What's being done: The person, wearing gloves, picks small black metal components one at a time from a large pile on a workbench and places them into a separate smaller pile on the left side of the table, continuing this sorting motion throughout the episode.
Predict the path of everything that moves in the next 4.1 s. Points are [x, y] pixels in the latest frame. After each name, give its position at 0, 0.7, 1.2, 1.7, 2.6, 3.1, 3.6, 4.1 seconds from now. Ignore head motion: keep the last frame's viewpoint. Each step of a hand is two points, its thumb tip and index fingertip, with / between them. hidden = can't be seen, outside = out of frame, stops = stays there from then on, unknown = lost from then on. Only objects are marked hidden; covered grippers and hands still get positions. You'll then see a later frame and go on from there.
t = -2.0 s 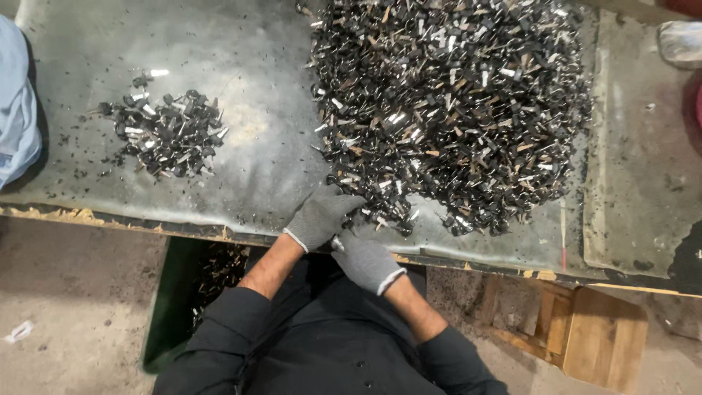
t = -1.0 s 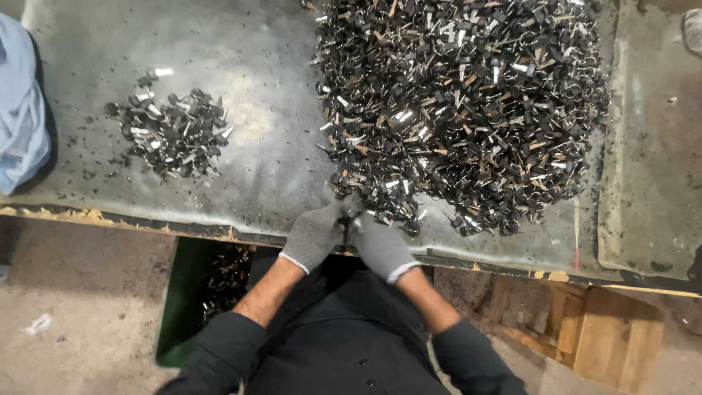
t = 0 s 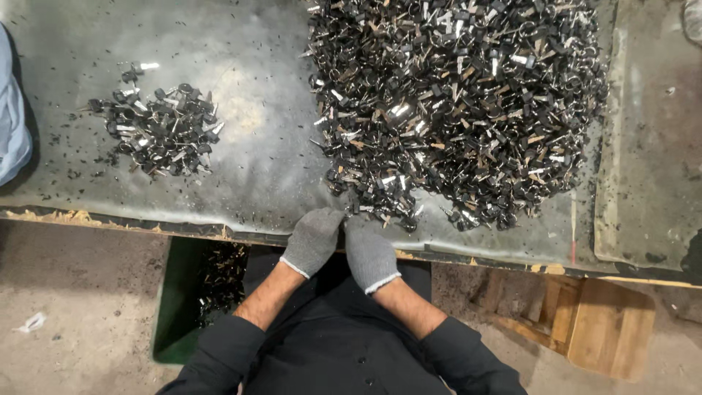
black-headed metal key: [343, 221] [341, 225] [342, 221] [253, 188] hidden hidden hidden hidden
left hand: [339, 222]/[346, 211] [332, 222]/[333, 212] [335, 227]/[341, 216] [314, 195]/[316, 178] [332, 208]/[334, 191] [346, 218]/[347, 204] [334, 223]/[336, 209] [336, 216]/[339, 206]
right hand: [354, 237]/[355, 227] [357, 238]/[359, 234] [350, 231]/[360, 224] [344, 232]/[354, 207] [354, 242]/[364, 229] [347, 252]/[348, 240] [344, 230]/[356, 224] [349, 225]/[352, 218]

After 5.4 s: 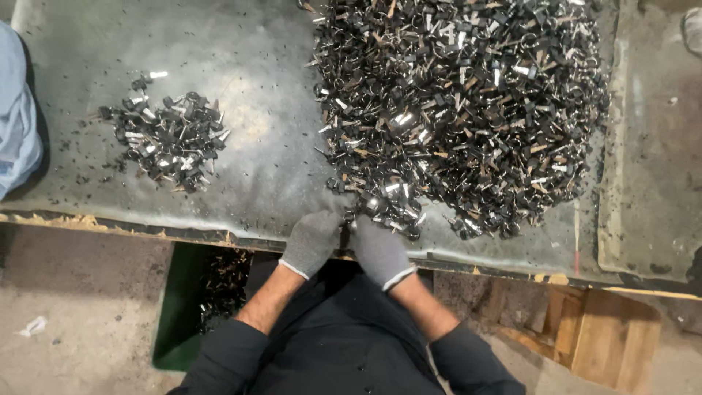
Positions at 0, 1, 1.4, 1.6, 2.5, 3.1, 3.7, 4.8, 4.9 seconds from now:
black-headed metal key: [349, 218] [347, 212] [346, 224] [346, 223] [345, 221] [344, 216] [342, 225] [284, 208] [237, 196]
left hand: [341, 222]/[340, 218] [338, 229]/[340, 215] [337, 231]/[334, 234] [338, 233]/[336, 232] [333, 232]/[334, 222] [335, 228]/[335, 222] [331, 235]/[326, 235] [301, 199]/[296, 190] [315, 192]/[314, 176]
right hand: [354, 231]/[362, 228] [354, 233]/[361, 221] [355, 239]/[359, 235] [347, 240]/[355, 233] [354, 239]/[363, 237] [349, 236]/[357, 218] [353, 244]/[352, 239] [346, 238]/[356, 225] [344, 240]/[353, 228]

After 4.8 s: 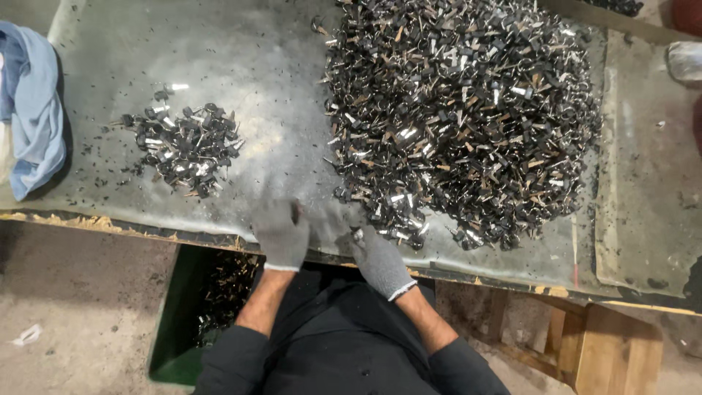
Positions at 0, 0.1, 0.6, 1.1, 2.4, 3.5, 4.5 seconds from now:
black-headed metal key: [295, 212] [251, 199] hidden hidden hidden hidden hidden
black-headed metal key: hidden hidden [352, 254] [346, 231] stops
left hand: [312, 203]/[307, 195] [325, 197]/[325, 182] [353, 268]/[359, 250] [338, 231]/[333, 211] [347, 229]/[347, 212] [341, 232]/[349, 218] [341, 238]/[339, 238]
right hand: [352, 245]/[362, 232] [350, 246]/[359, 234] [357, 263]/[357, 245] [356, 247]/[368, 235] [355, 240]/[357, 233] [358, 244]/[358, 237] [354, 250]/[357, 243]

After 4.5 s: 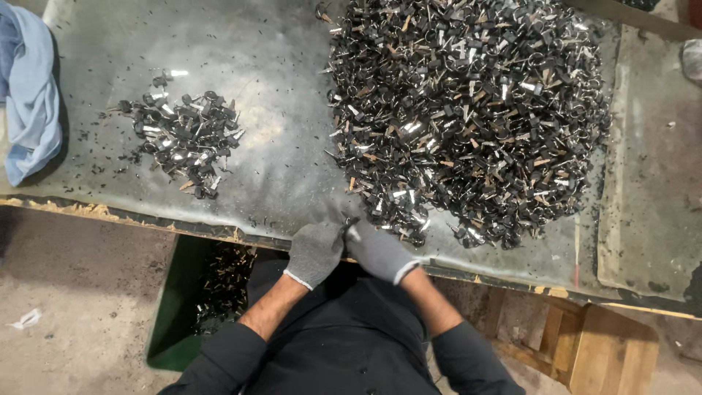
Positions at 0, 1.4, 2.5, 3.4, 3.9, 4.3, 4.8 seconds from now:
black-headed metal key: [348, 224] [350, 219] [352, 223] [351, 224] [347, 225] [347, 222] [333, 215]
left hand: [341, 233]/[339, 233] [345, 228]/[346, 219] [343, 232]/[353, 216] [343, 238]/[343, 229] [338, 234]/[336, 231] [337, 234]/[337, 232] [331, 220]/[329, 219]

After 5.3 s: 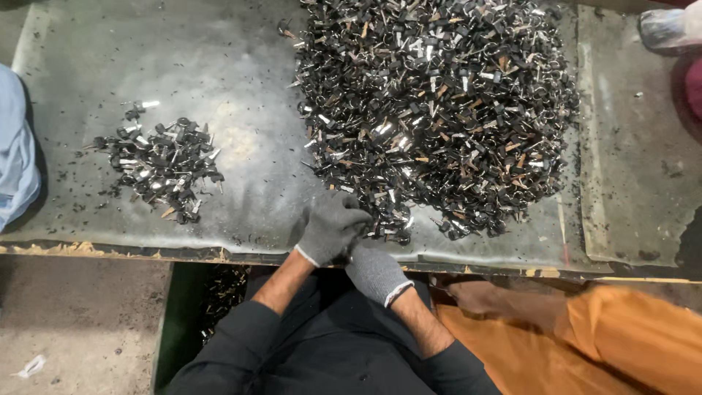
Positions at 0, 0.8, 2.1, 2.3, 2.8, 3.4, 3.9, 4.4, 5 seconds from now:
black-headed metal key: [360, 227] [333, 219] [337, 216] [337, 219] [335, 218] [337, 219] hidden hidden hidden
left hand: [366, 224]/[371, 216] [325, 233]/[323, 226] [323, 233]/[331, 218] [322, 237]/[320, 235] [325, 239]/[323, 239] [328, 240]/[323, 238] [339, 228]/[355, 217] [326, 231]/[329, 221] [333, 239]/[332, 234]
right hand: [349, 264]/[353, 260] [332, 242]/[342, 214] [338, 242]/[343, 237] [342, 244]/[349, 233] [335, 251]/[342, 228] [337, 241]/[347, 224] [337, 263]/[342, 252] [338, 241]/[344, 215] [350, 236]/[351, 226]

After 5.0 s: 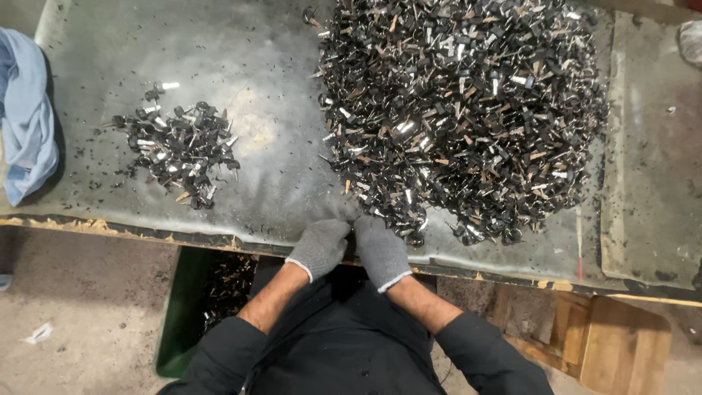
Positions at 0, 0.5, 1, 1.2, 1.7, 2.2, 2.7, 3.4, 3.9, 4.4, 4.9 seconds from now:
left hand: [348, 238]/[347, 232] [344, 233]/[345, 226] [344, 231]/[342, 214] [338, 231]/[337, 222] [339, 231]/[340, 224] [340, 230]/[345, 224] [335, 231]/[344, 210] [341, 236]/[333, 233] stops
right hand: [364, 235]/[366, 225] [362, 244]/[364, 231] [356, 242]/[360, 219] [354, 240]/[361, 209] [357, 244]/[361, 203] [362, 240]/[363, 216] [355, 241]/[360, 213] [362, 251]/[367, 237] [353, 243]/[359, 211] [356, 240]/[368, 230] [355, 243]/[360, 235]

